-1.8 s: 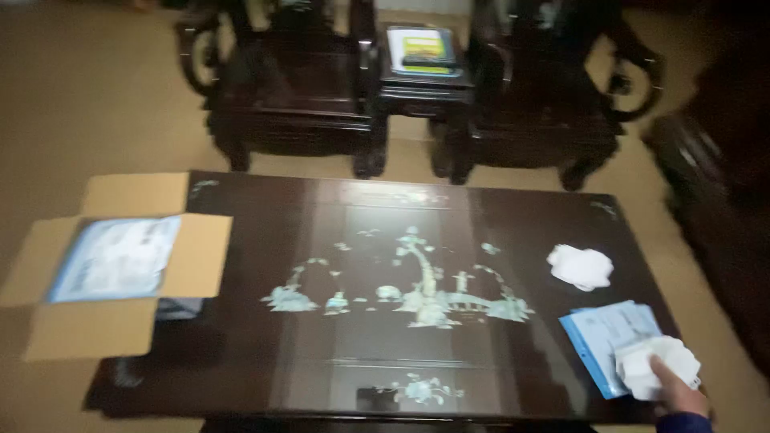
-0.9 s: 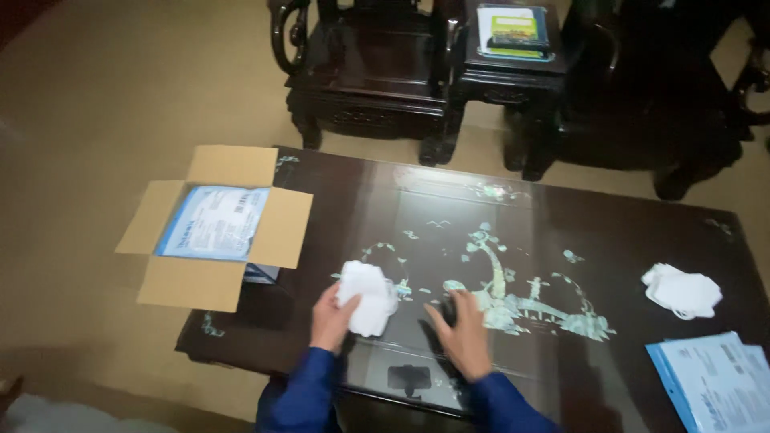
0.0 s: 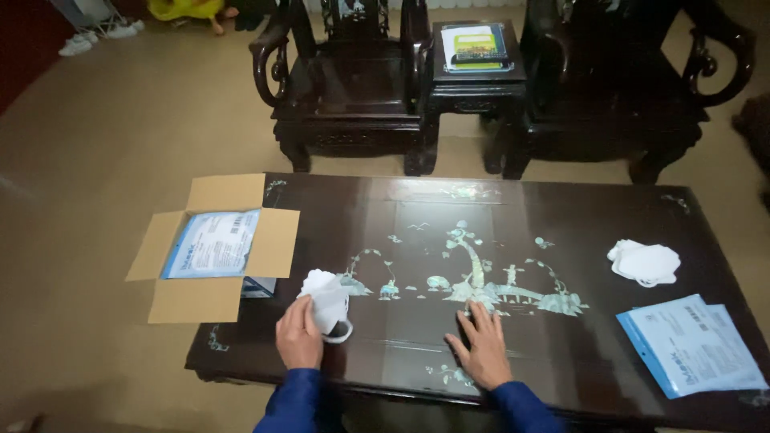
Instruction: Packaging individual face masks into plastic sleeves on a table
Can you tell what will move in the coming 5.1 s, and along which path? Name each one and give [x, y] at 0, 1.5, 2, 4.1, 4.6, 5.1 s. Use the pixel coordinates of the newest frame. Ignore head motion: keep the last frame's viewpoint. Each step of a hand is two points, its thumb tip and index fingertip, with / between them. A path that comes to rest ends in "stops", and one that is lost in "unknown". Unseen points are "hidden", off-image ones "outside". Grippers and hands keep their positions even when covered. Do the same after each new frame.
blue and clear plastic sleeve: [682, 345] [682, 345] [682, 345] [682, 345] [687, 343] [598, 329]
left hand: [308, 308]/[308, 300] [346, 312]/[321, 305] [345, 306]/[324, 302] unknown
right hand: [448, 339]/[459, 314] [448, 339]/[459, 313] [449, 337]/[460, 314] [675, 376]/[697, 392] [666, 367]/[686, 397] [582, 363]/[587, 385]

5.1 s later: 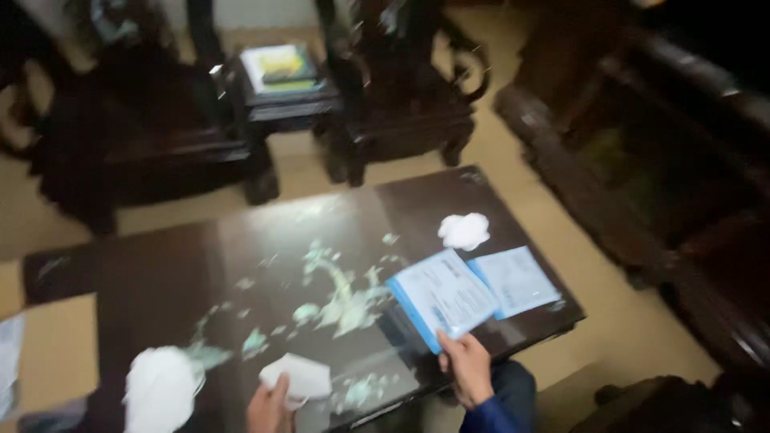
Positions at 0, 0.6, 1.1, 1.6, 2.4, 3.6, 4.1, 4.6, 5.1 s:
blue and clear plastic sleeve: [443, 298] [362, 316] [363, 315] [362, 315] [362, 340] [390, 323] stops
white face mask: [297, 378] [311, 361] [323, 348] [330, 341] hidden hidden hidden hidden hidden
white face mask: hidden hidden hidden hidden hidden [190, 390] [316, 379] [325, 393] [312, 382]
left hand: [282, 378]/[289, 377] [300, 352]/[301, 349] [316, 338]/[316, 344] [332, 344]/[325, 355] [349, 330]/[344, 336] [197, 409]/[188, 402] [271, 378]/[290, 366] [318, 395]/[312, 382] [306, 376]/[312, 374]
right hand: [440, 333]/[448, 350] [341, 344]/[356, 333] [352, 345]/[349, 343] [350, 351]/[354, 355] [359, 357]/[354, 335] [374, 345]/[374, 332] [338, 379]/[335, 368] [332, 383]/[330, 372] [343, 353]/[349, 352]

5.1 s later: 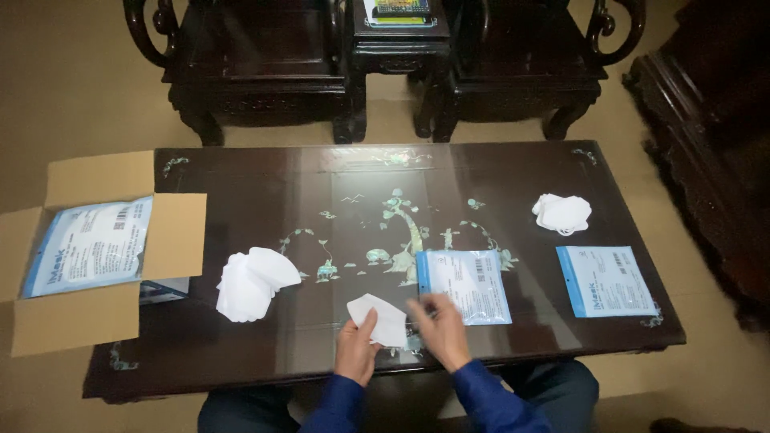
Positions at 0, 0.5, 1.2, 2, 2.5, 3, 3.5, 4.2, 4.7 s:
blue and clear plastic sleeve: [463, 287] [465, 288] [459, 284] [447, 292] [428, 307] [437, 311] [479, 295] stops
white face mask: [378, 320] [408, 293] [430, 296] [420, 305] hidden hidden hidden hidden hidden
left hand: [374, 313]/[379, 313] [404, 283]/[406, 282] [431, 292]/[425, 301] [415, 297]/[425, 305] [422, 305]/[426, 302] [424, 300]/[419, 303] [305, 284]/[277, 261] [339, 291]/[346, 289] [381, 315]/[377, 307]
right hand: [413, 303]/[418, 304] [432, 302]/[442, 296] [449, 298]/[448, 303] [434, 314]/[434, 302] [440, 320]/[446, 307] [441, 305]/[452, 282] [463, 299]/[469, 278] [393, 307]/[401, 289] [396, 313]/[406, 284]

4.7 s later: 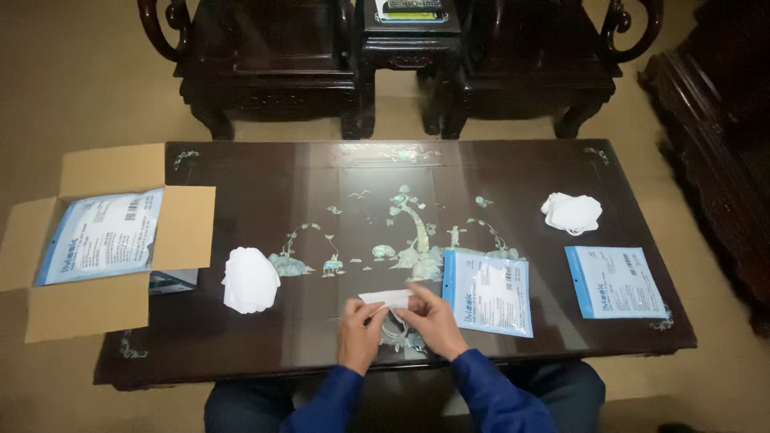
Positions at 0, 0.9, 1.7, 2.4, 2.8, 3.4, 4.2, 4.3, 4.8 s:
blue and clear plastic sleeve: [487, 292] [486, 291] [476, 291] [438, 300] [435, 297] [430, 297] [481, 288] [495, 287] [495, 287]
white face mask: [386, 300] [391, 313] [440, 304] hidden hidden hidden hidden hidden hidden
left hand: [385, 311]/[381, 303] [386, 307]/[391, 305] [441, 300]/[442, 311] [428, 301]/[425, 294] [418, 294]/[420, 294] [413, 296]/[414, 297] [310, 277]/[280, 260] [289, 283]/[255, 269] [256, 283]/[253, 272]
right hand: [400, 309]/[411, 280] [445, 288]/[465, 283] [461, 302]/[461, 300] [474, 299]/[478, 287] [468, 294]/[476, 282] [486, 303]/[487, 290] [474, 298]/[478, 276] [486, 295]/[489, 273] [458, 308]/[457, 296]

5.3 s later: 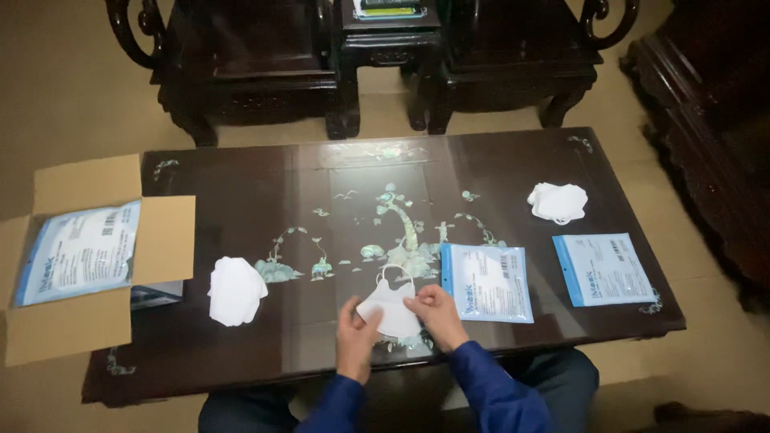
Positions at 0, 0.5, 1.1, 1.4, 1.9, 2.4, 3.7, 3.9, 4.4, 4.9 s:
blue and clear plastic sleeve: [486, 283] [486, 283] [485, 284] [482, 285] [464, 286] [441, 288] [484, 281] stops
white face mask: [390, 309] [395, 311] [389, 311] [409, 304] [432, 306] hidden hidden hidden hidden hidden
left hand: [380, 313]/[362, 296] [388, 319]/[386, 312] [385, 306]/[387, 309] [404, 298]/[407, 296] [429, 303]/[425, 309] [430, 288]/[442, 288] [373, 297]/[362, 279] [290, 285]/[274, 273] [235, 293]/[229, 286] [353, 299]/[343, 287]
right hand: [405, 300]/[419, 299] [402, 319]/[396, 308] [444, 285]/[464, 279] [451, 295]/[458, 296] [451, 301]/[455, 295] [426, 321]/[431, 319] [475, 292]/[481, 268] [473, 293]/[483, 268] [413, 326]/[415, 305] [391, 305]/[399, 306]

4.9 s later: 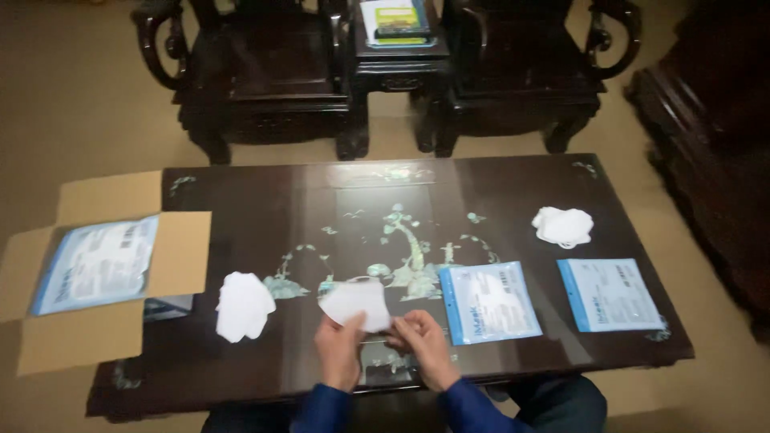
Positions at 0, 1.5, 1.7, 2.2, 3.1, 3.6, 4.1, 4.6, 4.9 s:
blue and clear plastic sleeve: [490, 302] [478, 304] [473, 305] [467, 307] [441, 320] [450, 316] [493, 307] stops
white face mask: [356, 306] [426, 324] [429, 329] [438, 317] hidden hidden hidden hidden hidden
left hand: [360, 316]/[351, 304] [421, 313]/[426, 311] [425, 320]/[432, 323] [431, 303]/[447, 317] [424, 315]/[422, 324] [401, 324]/[389, 299] [346, 311]/[340, 296] [256, 309]/[243, 302] [236, 302]/[231, 295]
right hand: [398, 323]/[405, 324] [453, 326]/[460, 321] [460, 317]/[462, 316] [447, 328]/[451, 330] [438, 317]/[446, 288] [440, 314]/[447, 287] [464, 316]/[471, 291] [405, 346]/[410, 321] [406, 343]/[410, 318]

